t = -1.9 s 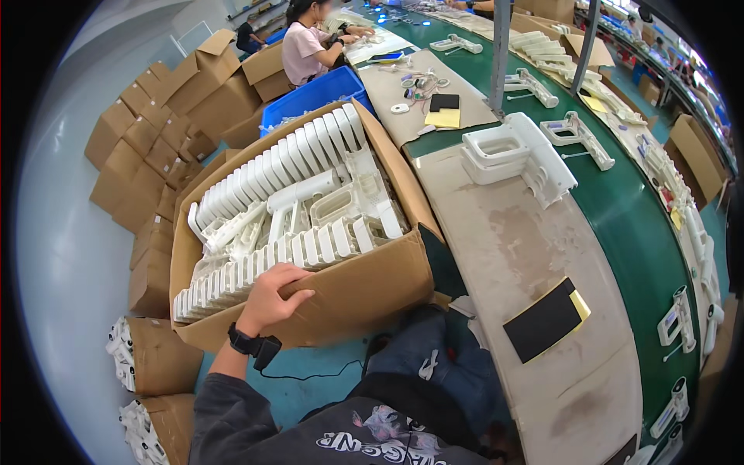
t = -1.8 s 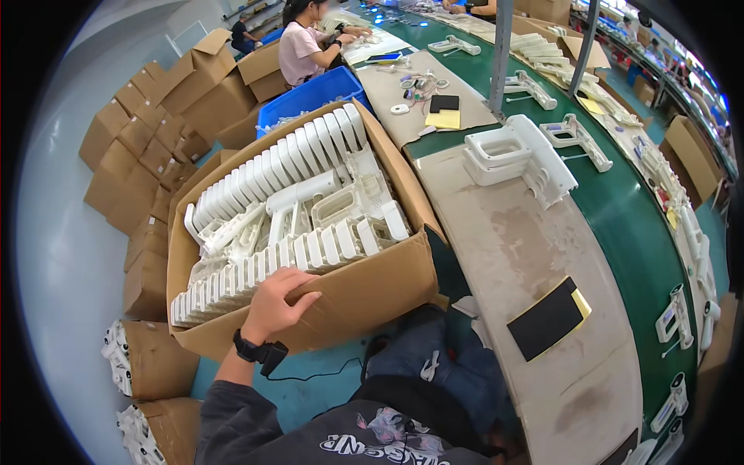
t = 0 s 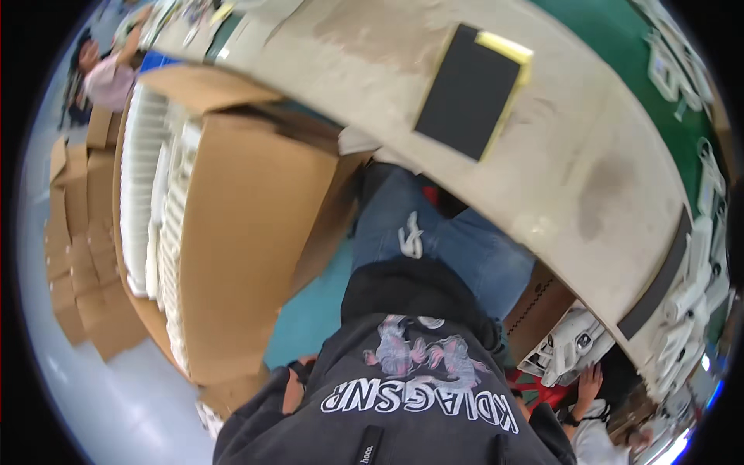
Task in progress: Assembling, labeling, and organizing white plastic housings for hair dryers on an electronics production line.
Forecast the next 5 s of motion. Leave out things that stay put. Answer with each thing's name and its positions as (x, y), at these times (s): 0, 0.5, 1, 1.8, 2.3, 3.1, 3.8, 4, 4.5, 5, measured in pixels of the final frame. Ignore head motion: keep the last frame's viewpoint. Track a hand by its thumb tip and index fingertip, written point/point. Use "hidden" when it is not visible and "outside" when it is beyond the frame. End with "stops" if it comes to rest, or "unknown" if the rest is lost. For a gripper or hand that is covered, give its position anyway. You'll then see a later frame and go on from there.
open white housing with motor and wires: (667, 67) (667, 67) (667, 67) (667, 67) (667, 67) (669, 91) (655, 51) (613, 62) (600, 79) (596, 82)
open white housing with motor and wires: (709, 185) (709, 185) (709, 185) (709, 185) (708, 193) (717, 196) hidden (679, 216) (646, 219) (643, 205)
left hand: (331, 341)/(327, 327) (257, 331)/(282, 310) (81, 377)/(88, 393) (565, 227)/(557, 222) (597, 190)/(604, 165) (658, 114)/(651, 63) (634, 85)/(608, 16) (585, 102)/(562, 39) (567, 129)/(557, 69) (479, 97)/(443, 53)
right hand: (585, 362)/(585, 358) (519, 342)/(512, 344) (675, 388)/(676, 396) (614, 134)/(613, 127) (694, 194)/(703, 203) (694, 190)/(714, 195) (696, 235)/(727, 229) (628, 244)/(674, 232) (593, 220)/(644, 233) (585, 240)/(626, 218)

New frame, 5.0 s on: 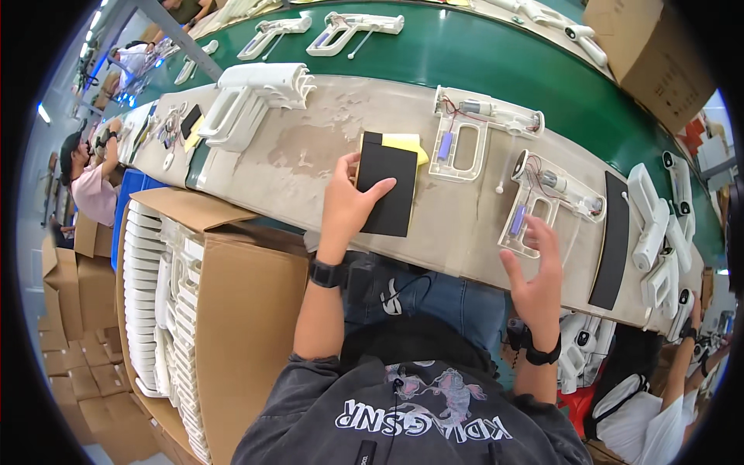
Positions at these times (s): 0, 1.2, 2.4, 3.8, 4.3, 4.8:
black foam pad sheet with yellow backing: (388, 186) (469, 311) (451, 267) (441, 249) (419, 251) (415, 260)
small black foam pad: hidden hidden (489, 267) (524, 217) stops
small black foam pad: hidden hidden hidden (467, 239) (445, 246) (453, 140)
left hand: (388, 182)/(358, 157) (463, 323)/(481, 278) (459, 293)/(460, 265) (449, 267)/(442, 242) (430, 276)/(431, 250) (414, 263)/(410, 234)
right hand: (510, 249)/(537, 213) (560, 187)/(563, 173) (491, 280)/(481, 258) (467, 253)/(466, 229) (452, 260)/(441, 233) (454, 149)/(450, 131)

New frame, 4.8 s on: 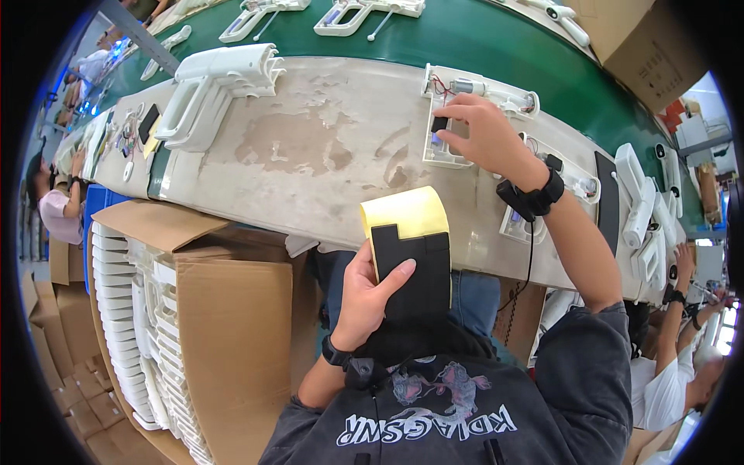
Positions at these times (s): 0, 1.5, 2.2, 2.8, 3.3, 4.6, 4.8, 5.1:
black foam pad sheet with yellow backing: (410, 258) (395, 213) (363, 165) stops
white plastic housing cover: (216, 70) (216, 70) (235, 65) outside (484, 75) (481, 86) (475, 92) (480, 88)
left hand: (411, 263)/(402, 231) (397, 211)/(389, 193) (222, 80)/(189, 71) (310, 39)/(238, 6) (455, 68)/(406, 24) (454, 92)/(452, 61) (450, 96)/(445, 65) (446, 98)/(444, 64)
right hand: (442, 133)/(437, 113) (461, 84)/(475, 77) (497, 169)/(489, 160) (557, 85)/(566, 42) (538, 105)/(540, 71) (527, 117)/(526, 81) (522, 122)/(516, 87) (517, 106)/(509, 90)

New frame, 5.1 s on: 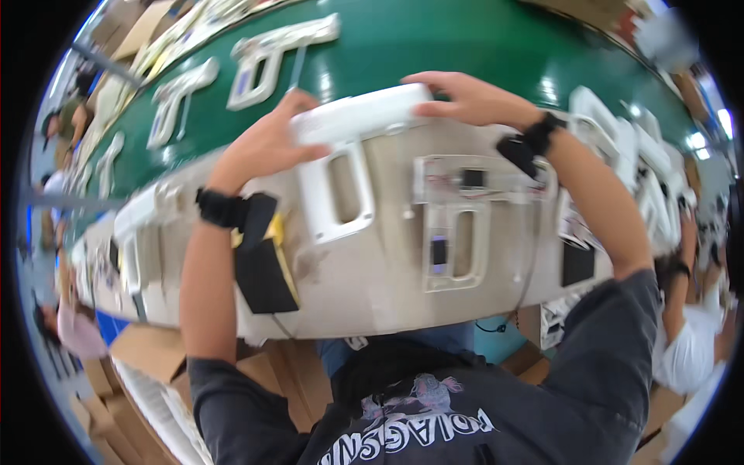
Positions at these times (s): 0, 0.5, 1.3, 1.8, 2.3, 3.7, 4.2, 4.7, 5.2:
open white housing with motor and wires: (349, 139) (511, 166) (655, 157) (670, 168) hidden hidden hidden hidden hidden
open white housing with motor and wires: (465, 198) (465, 198) (465, 198) (451, 192) (344, 210) (310, 243) (310, 243) (336, 212) (341, 207)
open white housing with motor and wires: (574, 221) (574, 221) (574, 221) (574, 221) (577, 182) (486, 230) stops
white plastic housing cover: (349, 124) (527, 135) (657, 153) (673, 165) hidden hidden hidden hidden hidden
white plastic housing cover: (139, 215) (139, 215) (139, 215) (139, 215) (139, 215) (168, 183) (301, 198) (332, 201) (337, 194)
small black foam pad: (472, 178) (472, 178) (472, 178) (462, 182) (329, 207) (281, 253) hidden hidden hidden
left hand: (319, 153)/(307, 110) (413, 146)/(399, 40) (447, 219)/(399, 150) (442, 219)/(388, 156) (348, 230)/(273, 190) (191, 219)/(123, 217) (274, 222)/(230, 163) (306, 219)/(291, 172) (313, 224)/(296, 170)
right hand: (409, 114)/(399, 92) (605, 141)/(574, 106) (664, 194)/(657, 202) (601, 239)/(615, 196) (583, 235)/(595, 175) (373, 221)/(323, 127) (414, 172)/(391, 128) (422, 190)/(401, 146) (411, 175)/(399, 141)

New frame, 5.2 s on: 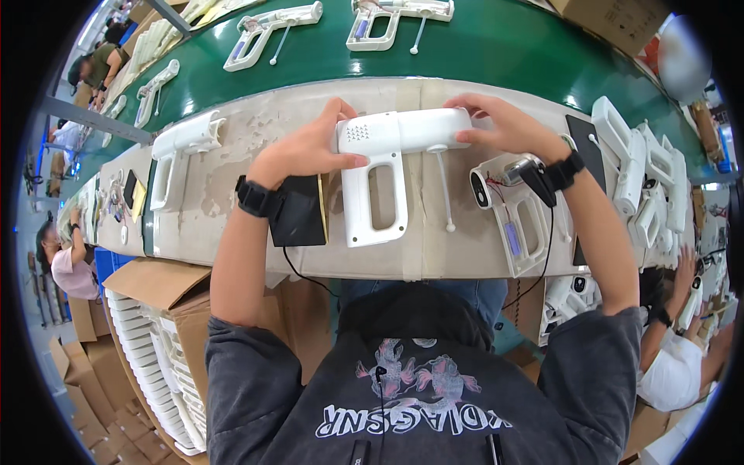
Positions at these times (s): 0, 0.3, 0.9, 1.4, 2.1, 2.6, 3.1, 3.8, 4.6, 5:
black foam pad sheet with yellow backing: (300, 213) (300, 213) (300, 213) (300, 213) (300, 213) (311, 219) (347, 271) (334, 252) (371, 259) (364, 274)
open white housing with motor and wires: (392, 151) (406, 131) (657, 170) (644, 166) hidden hidden hidden hidden hidden hidden
open white housing with motor and wires: (514, 203) (514, 203) (514, 203) (514, 203) (516, 186) (450, 177) (442, 178) stops
white plastic housing cover: (392, 138) (400, 116) (656, 160) (646, 161) hidden hidden hidden hidden hidden hidden
small black foam pad: hidden hidden hidden hidden hidden hidden (392, 266) (443, 155) (442, 164) (442, 164)
left hand: (361, 163)/(353, 116) (362, 156)/(354, 83) (476, 158)/(470, 126) (460, 184)/(454, 153) (350, 226)/(333, 197) (303, 199)/(306, 192) (354, 288)/(350, 245) (327, 246)/(321, 217) (380, 278)/(372, 250) (379, 299)/(369, 282)
right hand: (457, 138)/(449, 110) (481, 128)/(475, 86) (673, 218)/(665, 205) (657, 211)/(661, 214) (526, 226)/(534, 214) (461, 212)/(468, 193) (403, 285)/(389, 262) (446, 167)/(443, 149) (403, 269)/(397, 241) (396, 288)/(388, 264)

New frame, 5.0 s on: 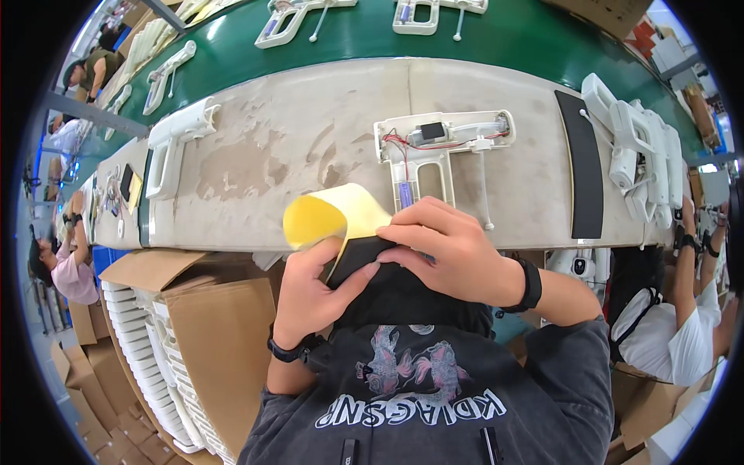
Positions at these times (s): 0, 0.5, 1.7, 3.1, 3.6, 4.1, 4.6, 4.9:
black foam pad sheet with yellow backing: (355, 244) (318, 227) (298, 165) stops
white plastic housing cover: (177, 129) (177, 129) (176, 135) (437, 133) stops
small black foam pad: (385, 241) (417, 184) (407, 207) hidden hidden hidden hidden hidden
left hand: (371, 271)/(361, 253) (305, 220)/(282, 179) (169, 157)/(134, 153) (414, 149)/(404, 106) (417, 157)/(408, 112) (417, 156)/(406, 112) (415, 157)/(403, 114) (410, 153)/(403, 109)
right hand: (389, 258)/(378, 229) (439, 192)/(413, 179) (507, 180)/(480, 175) (495, 147)/(480, 105) (499, 149)/(480, 107) (499, 148)/(479, 106) stops

